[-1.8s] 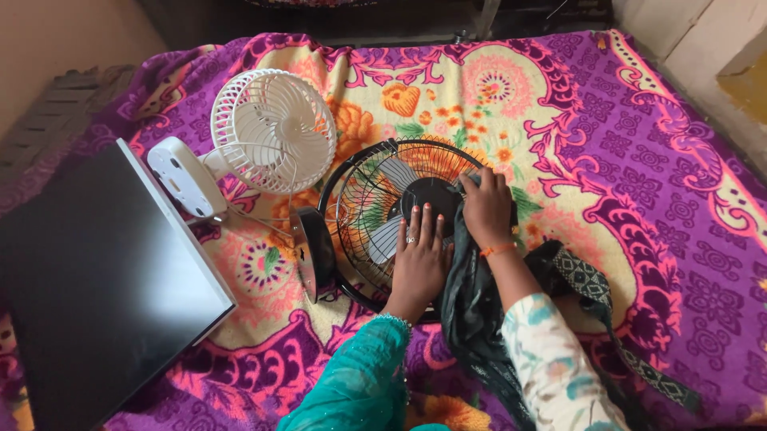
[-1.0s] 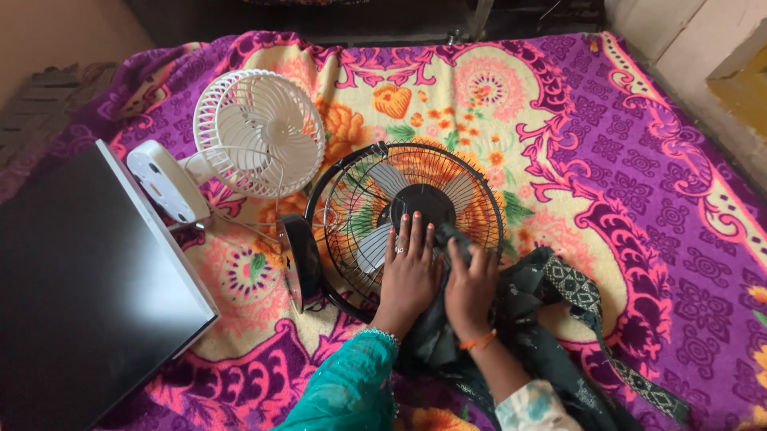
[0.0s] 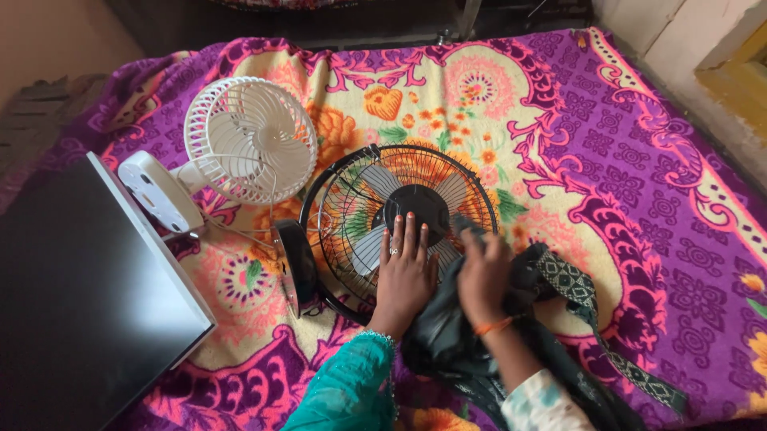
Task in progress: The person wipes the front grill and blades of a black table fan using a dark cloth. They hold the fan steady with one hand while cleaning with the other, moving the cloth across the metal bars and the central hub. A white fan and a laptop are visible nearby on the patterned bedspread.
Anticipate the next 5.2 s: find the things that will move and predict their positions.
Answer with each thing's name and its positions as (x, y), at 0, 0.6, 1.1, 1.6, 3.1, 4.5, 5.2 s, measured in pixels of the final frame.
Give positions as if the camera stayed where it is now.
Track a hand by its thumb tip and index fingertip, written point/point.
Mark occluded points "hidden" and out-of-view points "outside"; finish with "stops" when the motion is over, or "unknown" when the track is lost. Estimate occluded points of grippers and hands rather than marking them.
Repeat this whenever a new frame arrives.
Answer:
dark patterned cloth: (485, 321) (504, 321) (502, 318) (504, 315) (505, 283) (511, 330) (513, 327)
left hand: (436, 254)/(423, 223) (438, 257)/(424, 226) (432, 255)/(422, 226) (428, 254)/(413, 225) (428, 263)/(405, 238) stops
right hand: (473, 254)/(467, 233) (454, 273)/(448, 253) (443, 268)/(438, 248) (443, 264)/(435, 244) (380, 169)/(372, 162) (475, 272)/(471, 248) (454, 269)/(449, 248)

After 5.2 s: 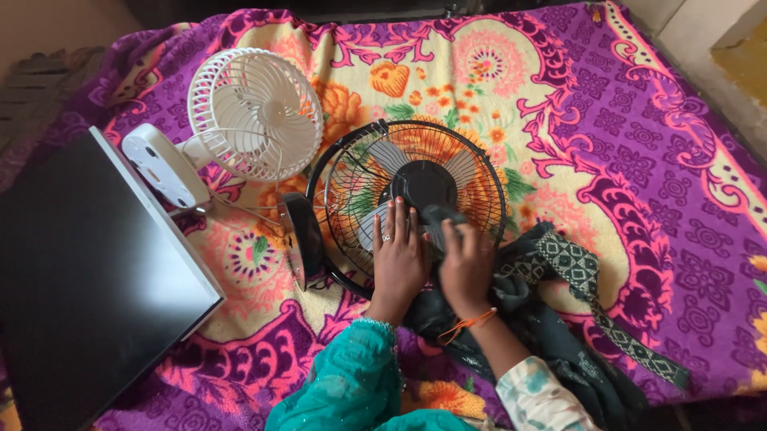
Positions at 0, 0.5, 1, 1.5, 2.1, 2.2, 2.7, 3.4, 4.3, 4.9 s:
dark patterned cloth: (509, 299) (500, 294) (475, 282) (445, 287) (470, 277) (471, 279) (462, 293) (468, 284) (482, 285) (467, 283)
left hand: (425, 234)/(407, 207) (384, 244)/(372, 217) (375, 236)/(367, 212) (369, 233)/(340, 207) (354, 231)/(322, 214) (352, 230)/(326, 210) (366, 232)/(355, 208) (387, 243)/(382, 217) stops
right hand: (453, 243)/(449, 222) (431, 262)/(420, 239) (421, 237)/(408, 217) (369, 174)/(354, 167) (359, 164)/(342, 151) (360, 196)/(345, 184) (460, 207)/(454, 192) (434, 214)/(431, 197) (432, 224)/(418, 208) (418, 195)/(407, 181)

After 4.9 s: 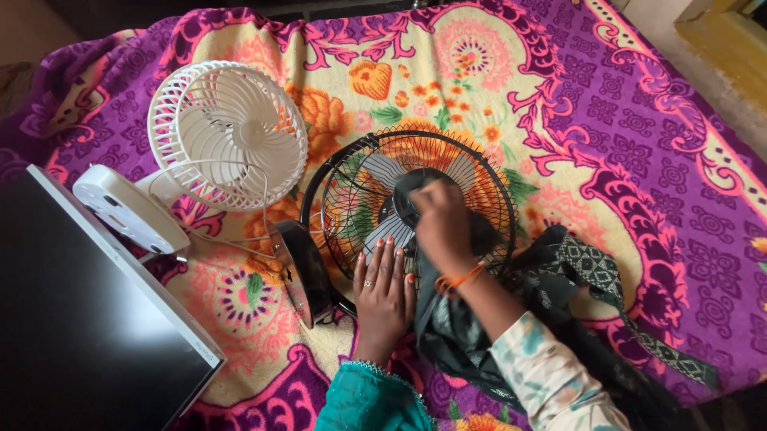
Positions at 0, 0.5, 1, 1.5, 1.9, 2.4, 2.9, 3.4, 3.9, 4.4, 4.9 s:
dark patterned cloth: (497, 305) (484, 301) (513, 306) (478, 298) (481, 281) (471, 290) (498, 310) (500, 316) (500, 318) (519, 313) (529, 323)
left hand: (408, 276)/(398, 248) (408, 274)/(397, 250) (405, 266)/(381, 236) stops
right hand: (429, 213)/(415, 199) (433, 198)/(413, 181) (412, 250)/(401, 217) (405, 174)/(386, 149) (428, 149)/(413, 143) (365, 175)/(351, 165) (459, 228)/(446, 201) (479, 239)/(467, 212) (508, 226)/(505, 202) (478, 252)/(468, 230) (431, 280)/(421, 259)

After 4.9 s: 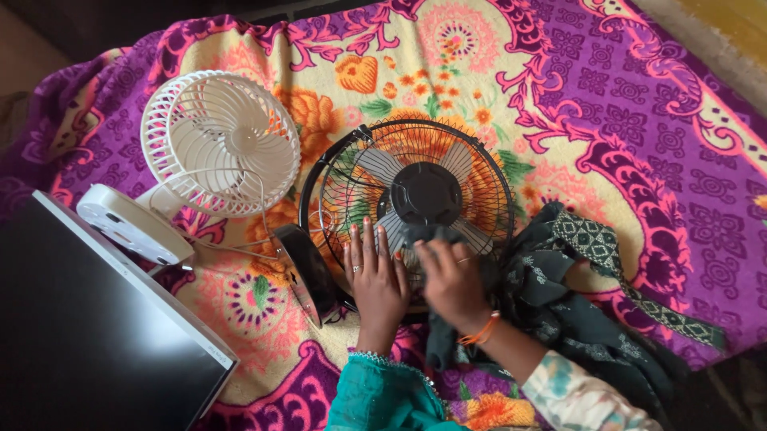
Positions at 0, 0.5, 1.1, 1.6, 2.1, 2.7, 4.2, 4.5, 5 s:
dark patterned cloth: (533, 299) (537, 298) (539, 299) (505, 299) (494, 303) (495, 298) (486, 280) (500, 283) (505, 268)
left hand: (395, 256)/(378, 226) (395, 255)/(378, 226) (396, 254)/(380, 225) (394, 254)/(379, 224) (392, 255)/(377, 227) (394, 257)/(381, 227) (395, 256)/(381, 226) (397, 257)/(385, 229) (392, 260)/(379, 245)
right hand: (433, 264)/(421, 244) (426, 276)/(411, 255) (457, 256)/(444, 234) (512, 207)/(510, 188) (489, 215)/(482, 193) (470, 215)/(458, 190) (492, 221)/(489, 218) (419, 223)/(424, 205) (394, 254)/(395, 232)

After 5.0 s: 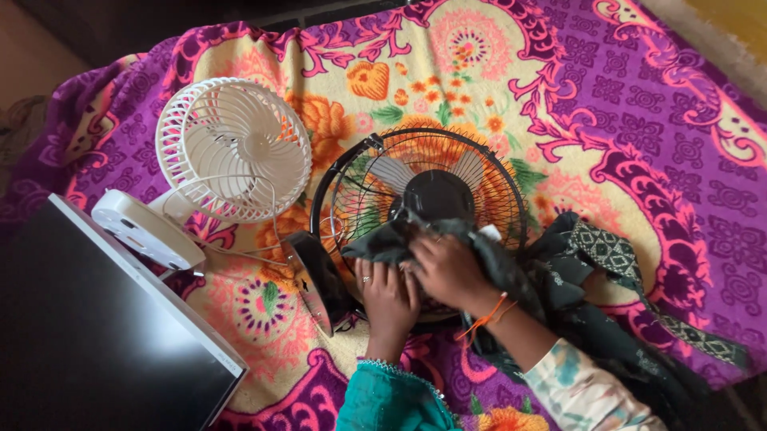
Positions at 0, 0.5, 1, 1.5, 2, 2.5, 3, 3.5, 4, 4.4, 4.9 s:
dark patterned cloth: (521, 281) (529, 276) (529, 273) (538, 296) (555, 302) (560, 314) (543, 311) (537, 305) (547, 311) (554, 307) (536, 308)
left hand: (407, 271)/(395, 255) (408, 265)/(391, 241) stops
right hand: (409, 264)/(410, 243) (402, 247)/(407, 227) (425, 221)/(438, 206) (504, 203)/(514, 192) (472, 269)/(483, 245) (479, 303)/(486, 278) (479, 222)/(496, 217) (457, 236)/(474, 212) (461, 265)/(464, 244) (465, 291)/(471, 270) (515, 225)/(526, 205)

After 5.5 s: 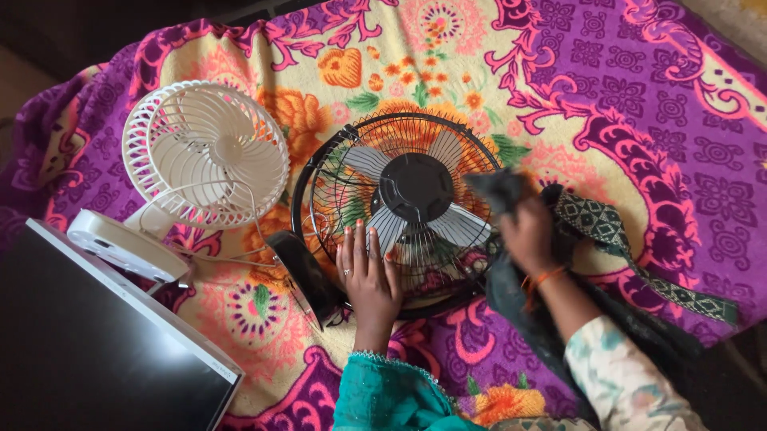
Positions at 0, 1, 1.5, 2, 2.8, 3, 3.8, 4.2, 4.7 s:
dark patterned cloth: (533, 287) (535, 255) (516, 225) (488, 230) (512, 240) (525, 244) (525, 254) (531, 261) (535, 265)
left hand: (386, 260)/(371, 230) (385, 261)/(371, 231) (385, 259)/(370, 230) (393, 263)/(353, 248) (388, 260)/(361, 234) (387, 262)/(367, 230) (406, 261)/(400, 237) stops
right hand: (501, 206)/(498, 187) (449, 233)/(452, 216) (418, 125)/(428, 126) (322, 234)/(310, 221) (386, 247)/(395, 243) (431, 172)/(435, 167) (416, 232)/(406, 215) (447, 230)/(437, 212) (453, 188)/(456, 178)

